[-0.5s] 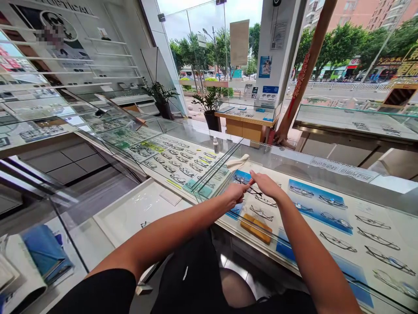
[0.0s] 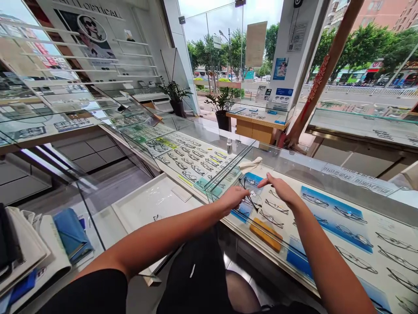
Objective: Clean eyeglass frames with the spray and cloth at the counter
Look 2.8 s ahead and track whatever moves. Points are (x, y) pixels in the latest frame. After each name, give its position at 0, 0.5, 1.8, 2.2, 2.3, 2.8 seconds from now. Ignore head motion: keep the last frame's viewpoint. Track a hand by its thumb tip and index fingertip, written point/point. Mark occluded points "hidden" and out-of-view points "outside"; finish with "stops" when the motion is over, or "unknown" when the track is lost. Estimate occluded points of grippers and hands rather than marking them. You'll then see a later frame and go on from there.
thin black-framed eyeglasses: (251, 200) (163, 215) hidden (172, 168) (172, 168) hidden
left hand: (254, 193)/(244, 195) (169, 213)/(155, 215) unknown
right hand: (266, 172)/(259, 188) (260, 180)/(259, 191) unknown

